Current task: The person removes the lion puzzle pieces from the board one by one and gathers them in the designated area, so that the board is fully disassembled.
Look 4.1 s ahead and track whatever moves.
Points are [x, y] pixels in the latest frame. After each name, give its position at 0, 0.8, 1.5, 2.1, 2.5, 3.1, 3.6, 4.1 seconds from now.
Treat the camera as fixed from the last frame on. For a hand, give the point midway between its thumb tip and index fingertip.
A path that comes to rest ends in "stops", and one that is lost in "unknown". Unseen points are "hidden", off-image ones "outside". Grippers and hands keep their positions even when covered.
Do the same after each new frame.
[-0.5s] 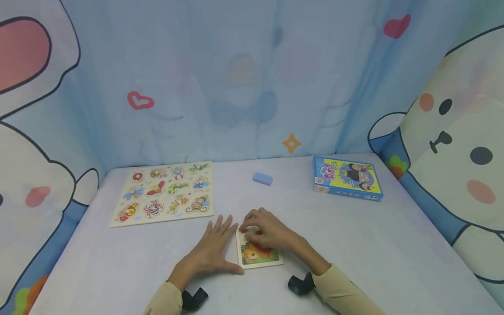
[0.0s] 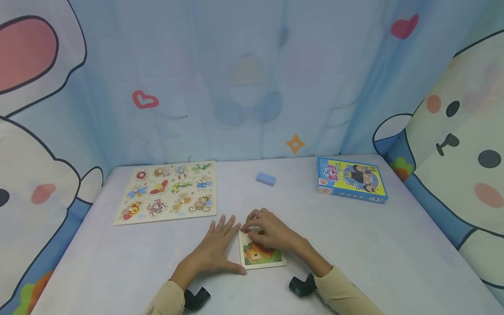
cream puzzle piece with pink mark: [247, 233] [247, 232] [248, 232] [248, 233] [248, 232] [248, 230] [249, 230] [259, 220]
right hand: [260, 231] [263, 227] [262, 229] [264, 229] [263, 228] [263, 228] [263, 227] [273, 216]

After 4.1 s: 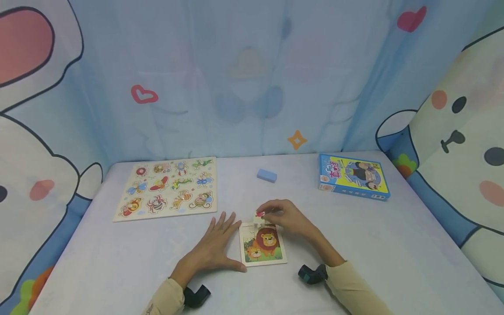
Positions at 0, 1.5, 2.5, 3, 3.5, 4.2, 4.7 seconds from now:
cream puzzle piece with pink mark: [259, 218] [278, 219] hidden hidden hidden [293, 223] [293, 223]
right hand: [274, 213] [284, 221] [270, 227] [270, 229] [269, 229] [268, 229] [272, 224]

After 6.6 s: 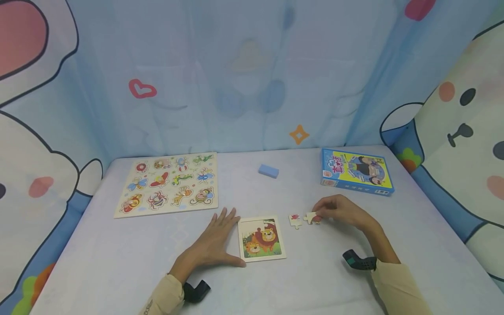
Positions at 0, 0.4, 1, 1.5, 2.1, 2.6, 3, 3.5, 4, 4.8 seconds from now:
corner puzzle piece with mane and leaf: [269, 225] [269, 225] [269, 225] [267, 225] [266, 225] [267, 225] [267, 225] [267, 225] [267, 225] [283, 214]
right hand: [326, 210] [326, 211] [318, 207] [278, 223] [277, 229] [277, 229] [277, 222] [278, 222] [279, 224] [295, 211]

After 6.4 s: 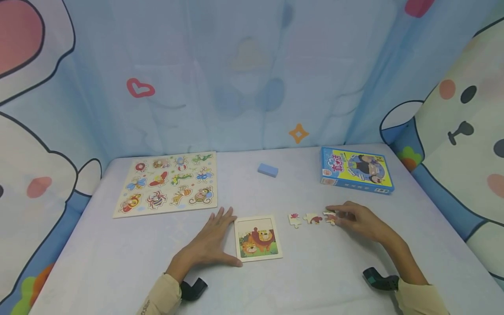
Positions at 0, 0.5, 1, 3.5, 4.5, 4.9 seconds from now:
right hand: [342, 214] [342, 214] [343, 210] [266, 233] stops

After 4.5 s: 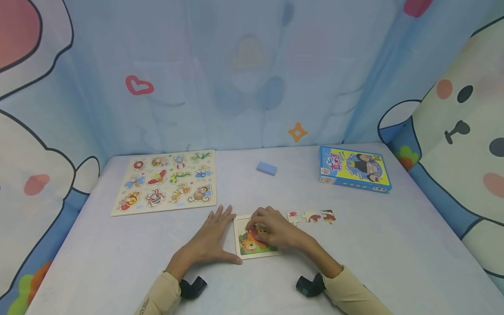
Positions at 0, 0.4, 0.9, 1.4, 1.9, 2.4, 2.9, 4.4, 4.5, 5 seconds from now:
green and orange puzzle piece: [245, 235] [245, 236] [245, 236] [245, 236] [245, 235] [245, 236] [246, 235] [253, 228] [255, 228] [269, 228]
right hand: [264, 232] [264, 231] [264, 231] [261, 229] [263, 230] [263, 231] [262, 231] [270, 224] [271, 224] [286, 223]

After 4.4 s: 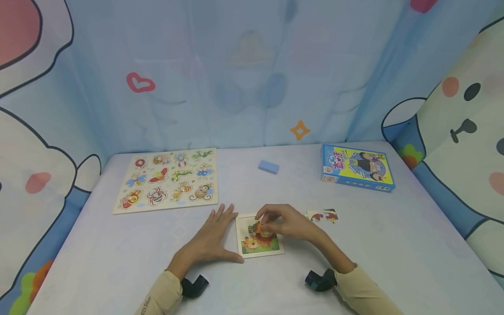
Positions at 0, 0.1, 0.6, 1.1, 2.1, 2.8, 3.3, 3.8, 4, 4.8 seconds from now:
green and orange puzzle piece: [255, 227] [257, 227] [271, 227] [290, 227] [301, 230] [301, 230] [301, 230] [302, 231] [302, 231] hidden
right hand: [272, 223] [273, 223] [288, 222] [305, 223] [317, 226] [318, 227] [318, 227] [318, 223] [308, 215] [273, 223]

